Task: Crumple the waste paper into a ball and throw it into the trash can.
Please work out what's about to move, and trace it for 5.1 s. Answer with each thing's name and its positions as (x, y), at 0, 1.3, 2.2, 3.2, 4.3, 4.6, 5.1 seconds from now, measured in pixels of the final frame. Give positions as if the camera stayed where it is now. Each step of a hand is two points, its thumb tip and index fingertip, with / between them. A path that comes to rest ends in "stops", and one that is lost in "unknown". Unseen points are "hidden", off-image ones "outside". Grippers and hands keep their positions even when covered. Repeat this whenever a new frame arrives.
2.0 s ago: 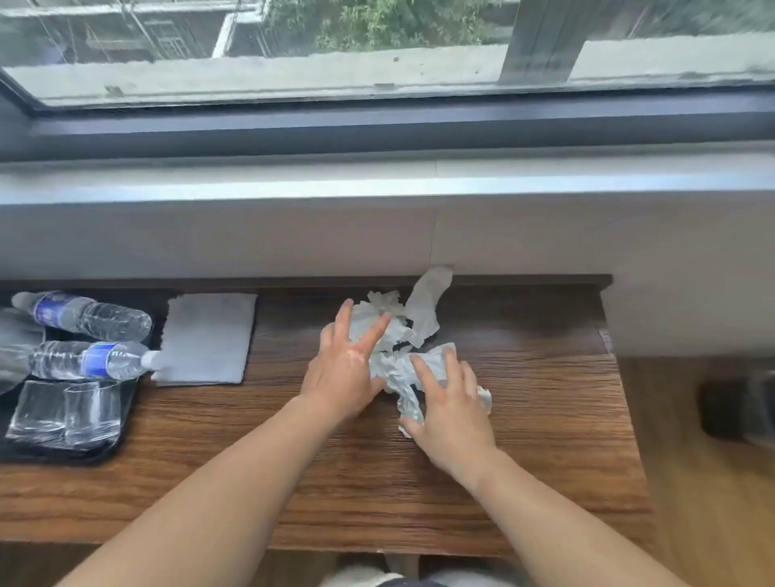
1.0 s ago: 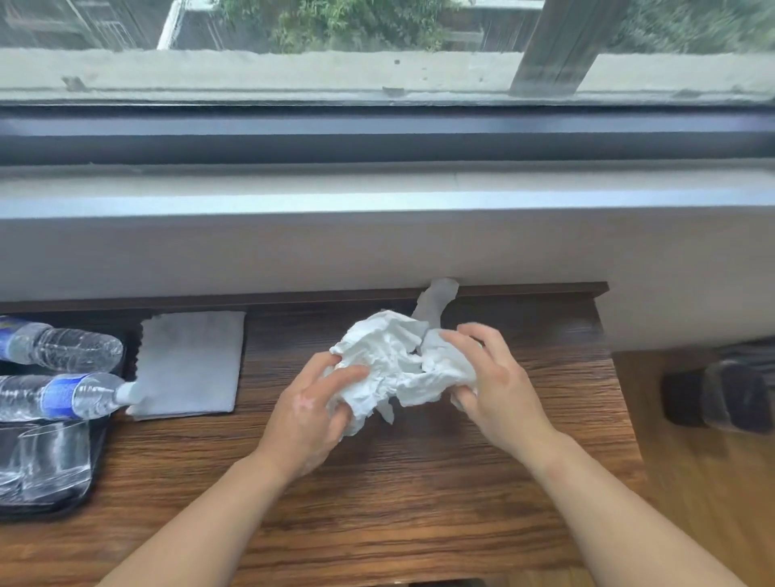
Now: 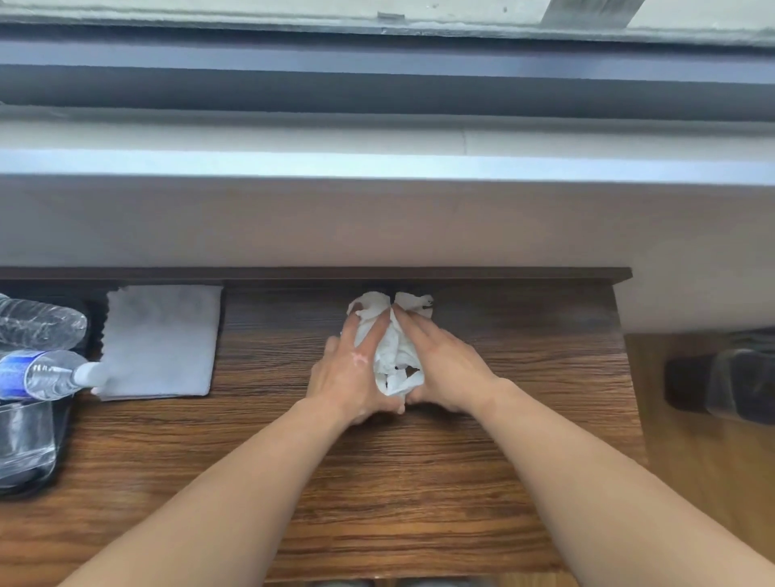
crumpled white waste paper: (392, 343) (375, 434) (529, 549) outside outside outside outside
left hand: (406, 407)/(384, 305) (396, 464)/(380, 384) outside/(560, 497) outside outside outside outside
right hand: (397, 401)/(396, 305) (353, 506)/(380, 393) outside/(550, 524) outside outside outside outside

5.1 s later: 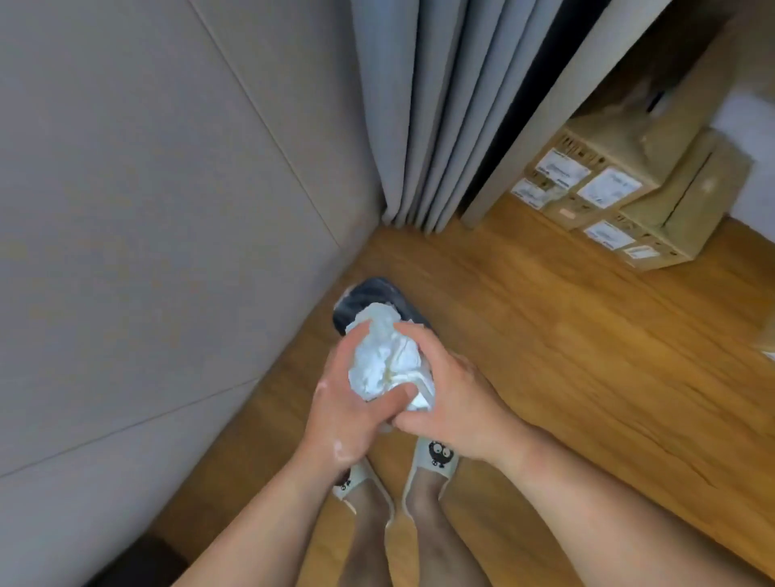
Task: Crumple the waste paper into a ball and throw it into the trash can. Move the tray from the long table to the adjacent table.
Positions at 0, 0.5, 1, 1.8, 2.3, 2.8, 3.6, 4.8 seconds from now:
crumpled white waste paper: (389, 359) (382, 338) (384, 324) (374, 343) (374, 343) (374, 343) hidden hidden
left hand: (410, 393)/(375, 326) (395, 348)/(368, 314) (388, 336)/(361, 302) outside/(245, 493) unknown
right hand: (393, 412)/(394, 326) (384, 367)/(390, 316) (391, 356)/(404, 307) outside/(357, 513) unknown

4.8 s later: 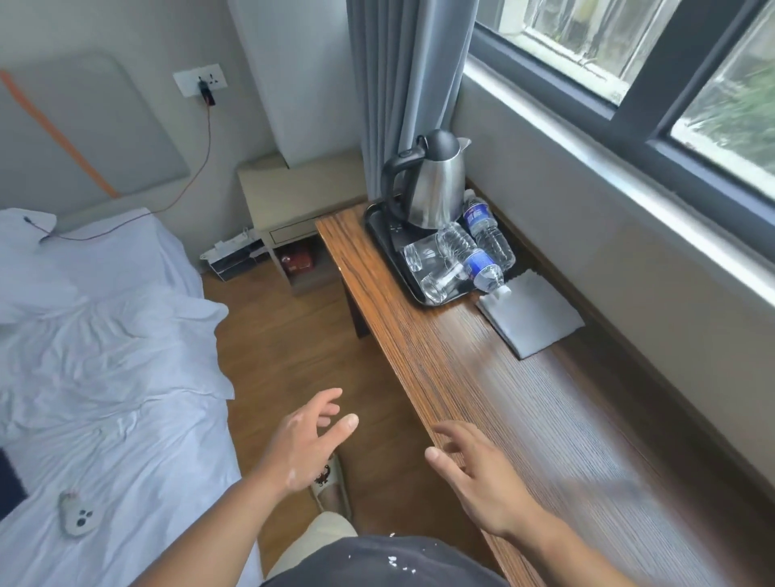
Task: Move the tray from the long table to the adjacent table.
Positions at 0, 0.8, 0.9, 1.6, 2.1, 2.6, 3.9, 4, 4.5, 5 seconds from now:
black tray with kettle, bottles and glasses: (431, 244) (431, 244) (431, 244) (429, 238) (429, 245) (428, 250) (445, 247) (452, 251) (472, 300) (454, 381)
left hand: (353, 415)/(344, 391) (332, 247)/(339, 241) (340, 235)/(346, 228) (374, 211)/(395, 184) (378, 218)/(406, 186) (386, 220)/(404, 181) (393, 168)/(425, 162) (398, 173)/(434, 159) (416, 210)/(487, 177) (421, 280)/(518, 262)
right hand: (430, 449)/(429, 425) (392, 278)/(406, 283) (397, 268)/(410, 276) (411, 259)/(429, 270) (413, 250)/(463, 259) (412, 251)/(471, 256) (415, 238)/(503, 267) (415, 240)/(509, 276) (409, 274)/(506, 357) (374, 346)/(420, 489)

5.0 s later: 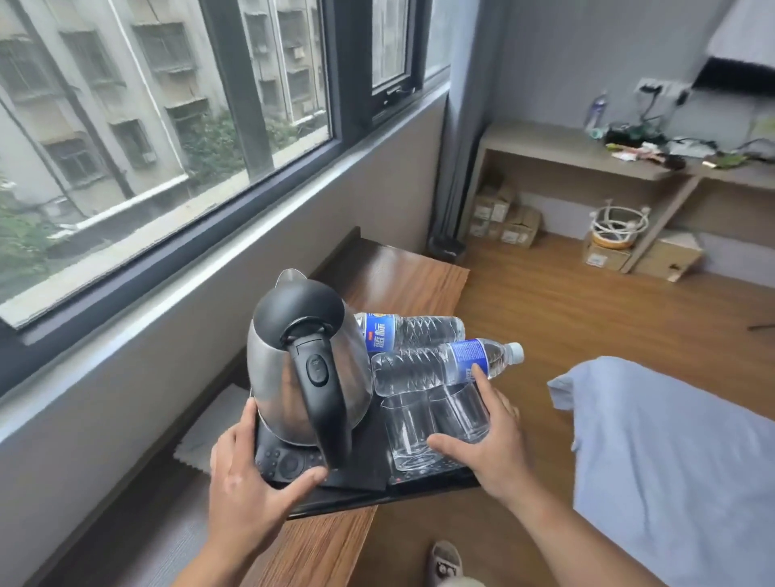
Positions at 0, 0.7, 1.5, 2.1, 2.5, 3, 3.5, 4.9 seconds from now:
black tray with kettle, bottles and glasses: (373, 421) (497, 323) (526, 237) (513, 193) (522, 166) (517, 147) (512, 127) (511, 119)
left hand: (325, 472)/(259, 395) (474, 329)/(422, 288) (505, 229)/(471, 204) (502, 181)/(470, 166) (515, 158)/(481, 146) (509, 135)/(481, 128) (502, 120)/(481, 108) (504, 108)/(484, 105)
right hand: (432, 440)/(474, 363) (558, 329)/(584, 291) (570, 225)/(596, 216) (544, 185)/(568, 168) (556, 149)/(567, 141) (543, 135)/(559, 125) (537, 111)/(550, 109) (528, 109)/(540, 104)

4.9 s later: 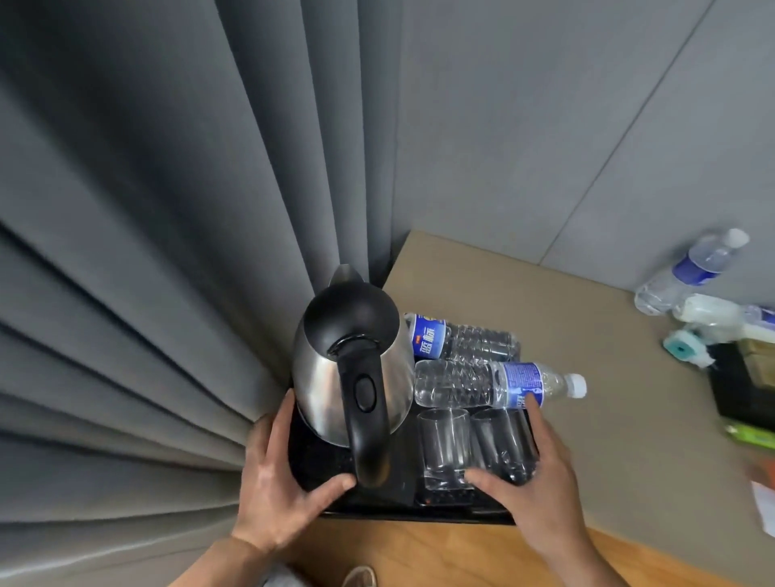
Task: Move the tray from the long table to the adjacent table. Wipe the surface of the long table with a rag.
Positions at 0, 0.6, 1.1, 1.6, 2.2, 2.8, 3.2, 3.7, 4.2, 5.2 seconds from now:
black tray with kettle, bottles and glasses: (412, 424) (423, 403) (432, 387) (440, 376) (442, 376) (439, 381) (439, 381) hidden hidden hidden
left hand: (354, 475)/(295, 390) (376, 430)/(330, 368) (390, 416)/(348, 357) (398, 406)/(359, 344) (397, 416)/(345, 347) outside outside unknown
right hand: (466, 482)/(528, 391) (468, 439)/(513, 379) (479, 419)/(523, 368) (486, 409)/(530, 359) (497, 433)/(539, 370) outside/(392, 578) outside unknown

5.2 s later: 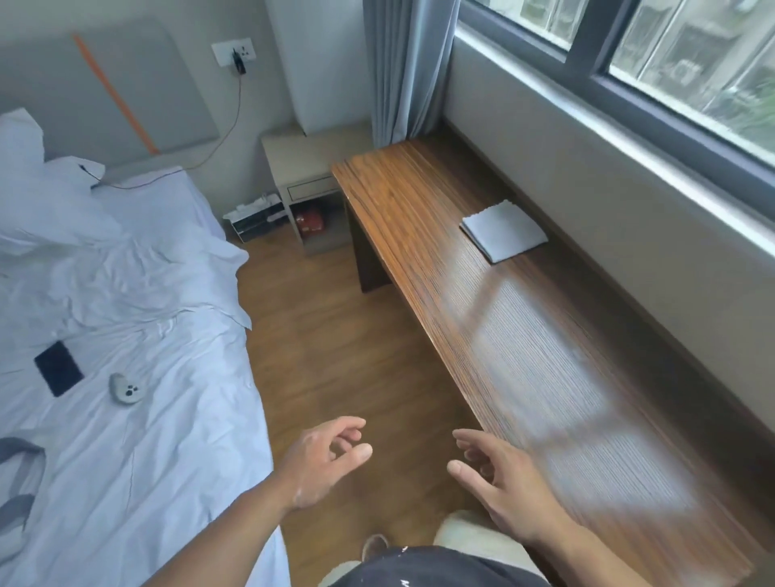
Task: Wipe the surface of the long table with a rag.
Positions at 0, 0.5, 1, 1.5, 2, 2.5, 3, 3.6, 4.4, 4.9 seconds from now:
folded gray rag: (504, 231) (504, 231) (504, 231) (504, 231) (504, 231) (504, 231) (501, 232) (427, 210) (471, 199) (449, 173)
left hand: (366, 448)/(367, 427) (366, 313)/(367, 306) (375, 242)/(378, 240) (359, 187)/(369, 195) (372, 181)/(383, 181) (414, 169)/(422, 185) (433, 167)/(441, 178) (399, 161)/(414, 163) (392, 170)/(409, 163) (392, 171)/(409, 163)
right hand: (450, 465)/(451, 434) (409, 307)/(412, 303) (404, 238)/(409, 239) (389, 195)/(403, 205) (388, 177)/(402, 198) (454, 196)/(469, 205) (486, 222)/(510, 220) (413, 199)/(441, 201) (458, 186)/(486, 187) (434, 161)/(457, 157)

